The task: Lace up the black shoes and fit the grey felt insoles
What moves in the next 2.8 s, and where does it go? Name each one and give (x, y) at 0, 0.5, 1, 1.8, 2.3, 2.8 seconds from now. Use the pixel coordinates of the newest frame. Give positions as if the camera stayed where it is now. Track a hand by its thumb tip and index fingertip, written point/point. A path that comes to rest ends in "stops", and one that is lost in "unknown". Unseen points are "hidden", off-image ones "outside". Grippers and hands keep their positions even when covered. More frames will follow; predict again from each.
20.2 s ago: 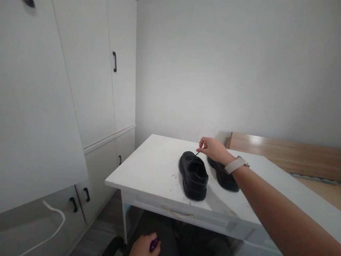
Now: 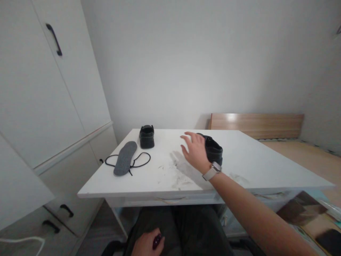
black shoe: (212, 150) (205, 152) (185, 162) (190, 167) stops
right hand: (183, 146)/(181, 138) (203, 153)/(206, 154) (189, 169)/(192, 173) (191, 157)/(193, 157) stops

